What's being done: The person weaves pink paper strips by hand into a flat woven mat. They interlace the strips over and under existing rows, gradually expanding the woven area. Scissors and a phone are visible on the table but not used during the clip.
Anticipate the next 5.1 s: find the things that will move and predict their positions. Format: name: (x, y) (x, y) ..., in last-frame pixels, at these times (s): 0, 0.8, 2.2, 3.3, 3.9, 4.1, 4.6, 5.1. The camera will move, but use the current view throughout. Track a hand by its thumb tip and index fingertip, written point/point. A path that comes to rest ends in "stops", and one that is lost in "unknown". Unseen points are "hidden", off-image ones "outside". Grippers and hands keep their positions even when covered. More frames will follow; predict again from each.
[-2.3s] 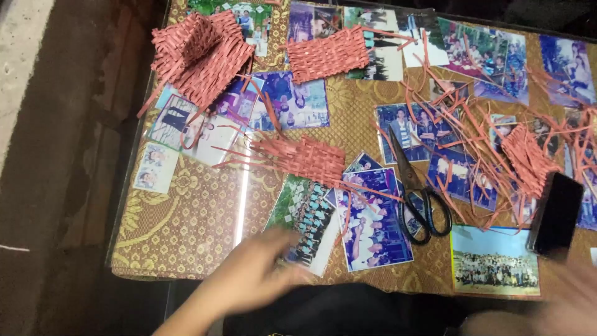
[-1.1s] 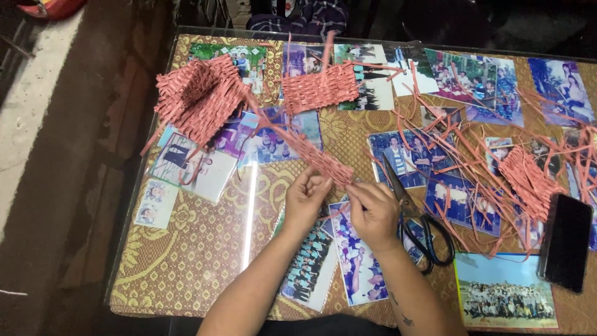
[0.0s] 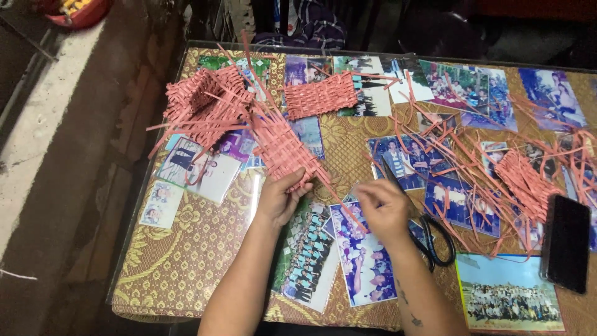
pink woven paper mat with long loose strips: (289, 157) (298, 153) (310, 165) (323, 170) (329, 175) (332, 175) (322, 174) (320, 186)
left hand: (305, 170)/(301, 165) (316, 172)/(311, 162) (332, 178)/(322, 176) (333, 172)/(329, 170) (339, 175)/(336, 170) (340, 180)/(337, 175) (327, 175)/(328, 173) (333, 180)/(328, 176)
right hand: (355, 195)/(353, 190) (337, 208)/(330, 203) (366, 190)/(358, 183) (342, 191)/(338, 189) (344, 194)/(340, 197) (345, 195)/(342, 199) (341, 191)/(342, 188) (344, 193)/(344, 189)

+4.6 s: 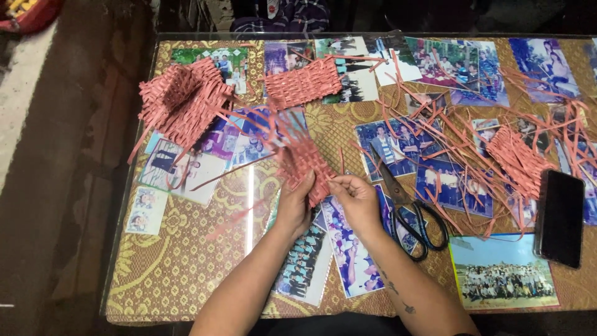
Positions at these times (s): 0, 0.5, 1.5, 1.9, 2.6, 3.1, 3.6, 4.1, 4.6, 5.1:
pink woven paper mat with long loose strips: (306, 168) (305, 180) (306, 178) (309, 179) (313, 178) (315, 180) (319, 186) (302, 175) (309, 176) (301, 173)
left hand: (312, 168)/(314, 165) (319, 173)/(314, 168) (316, 174)/(312, 163) (321, 175)/(315, 164) (327, 182)/(325, 176) (328, 184)/(325, 179) (334, 182)/(334, 186) (309, 172)/(306, 165) (318, 172)/(311, 160) (309, 167)/(304, 159)
right hand: (328, 183)/(329, 180) (331, 185)/(332, 181) (331, 188)/(336, 185) (333, 189)/(339, 188) (336, 192)/(339, 191) (333, 196)/(335, 194) (333, 193)/(337, 192) (355, 173)/(356, 172) (337, 185)/(337, 179) (366, 194)/(366, 191)

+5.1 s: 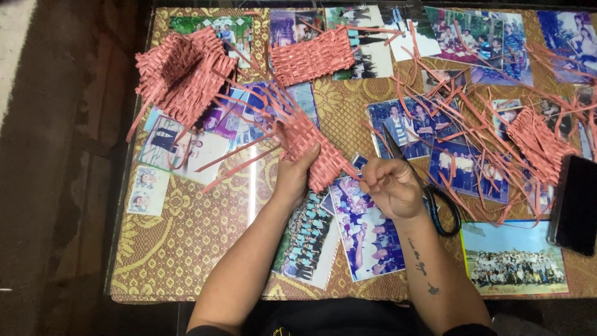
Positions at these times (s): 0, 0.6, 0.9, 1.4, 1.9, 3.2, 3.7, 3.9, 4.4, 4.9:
pink woven paper mat with long loose strips: (312, 152) (317, 153) (318, 152) (324, 155) (325, 156) (316, 155) (321, 158) (322, 160) (316, 160) (321, 161)
left hand: (321, 146)/(315, 138) (330, 148)/(324, 147) (332, 148)/(325, 138) (337, 155)/(331, 145) (335, 155)/(320, 137) (323, 147)/(316, 137) (333, 157)/(324, 145) (335, 156)/(328, 146) (324, 155)/(318, 144) (333, 159)/(326, 148)
right hand: (380, 176)/(380, 173) (344, 166)/(346, 163) (341, 169)/(342, 168) (348, 170)/(345, 171) (348, 165)/(348, 165) (347, 166)/(352, 164) (348, 168)/(349, 170) stops

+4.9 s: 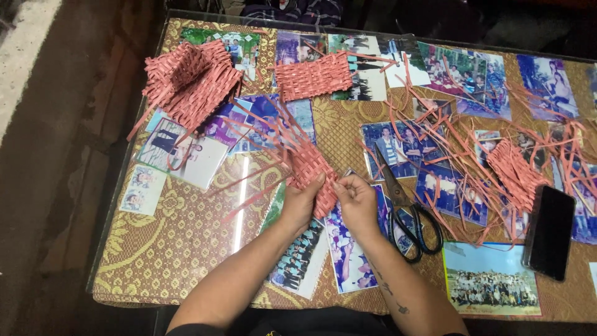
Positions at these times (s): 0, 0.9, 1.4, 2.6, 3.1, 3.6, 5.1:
pink woven paper mat with long loose strips: (312, 175) (308, 167) (316, 176) (331, 195) (333, 196) (324, 181) (323, 172)
left hand: (324, 174)/(318, 164) (317, 165)/(312, 155) (324, 181)/(322, 169) (332, 206)/(336, 195) (337, 202)/(336, 194) (332, 186)/(328, 179) (322, 165)/(319, 169)
right hand: (335, 185)/(335, 187) (328, 195)/(329, 189) (336, 191)/(337, 187) (354, 176)/(352, 175) (354, 175)/(354, 172) (351, 176)/(343, 176) (348, 178)/(342, 177)

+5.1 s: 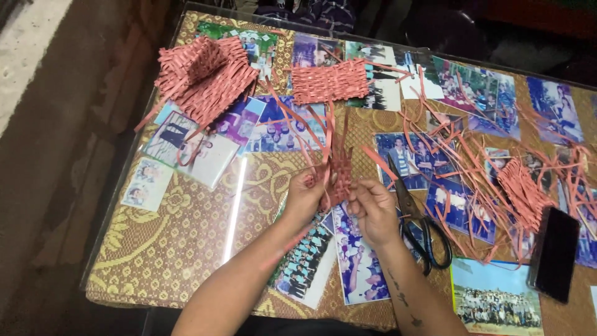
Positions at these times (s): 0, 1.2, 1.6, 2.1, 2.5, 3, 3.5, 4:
pink woven paper mat with long loose strips: (336, 179) (330, 182) (329, 187) (332, 190) (331, 187) stops
right hand: (360, 186)/(354, 185) (344, 187)/(342, 191) (342, 192)/(341, 196) (342, 188)/(342, 189) (345, 188)/(346, 188) (344, 185)/(349, 188) (346, 188)/(349, 194) (341, 192)/(345, 192)

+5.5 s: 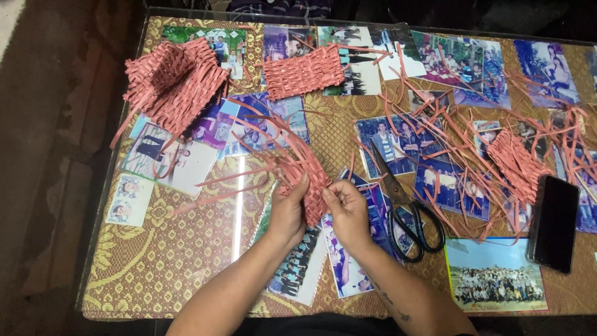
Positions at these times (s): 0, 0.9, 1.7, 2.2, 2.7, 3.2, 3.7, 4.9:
pink woven paper mat with long loose strips: (309, 187) (306, 183) (312, 192) (314, 205) (318, 209) (293, 179) (289, 165) (277, 168)
left hand: (305, 172)/(304, 165) (305, 163)/(303, 158) (319, 183)/(314, 178) (322, 196)/(320, 187) (321, 201)/(322, 192) (297, 166)/(293, 156) (291, 156)/(287, 146) (258, 144)/(256, 138)
right hand: (324, 189)/(325, 197) (322, 192)/(323, 182) (330, 183)/(336, 177) (332, 185)/(336, 177) (339, 181)/(339, 182) (347, 179)/(346, 175) (337, 204)/(331, 200) (311, 181)/(313, 178)

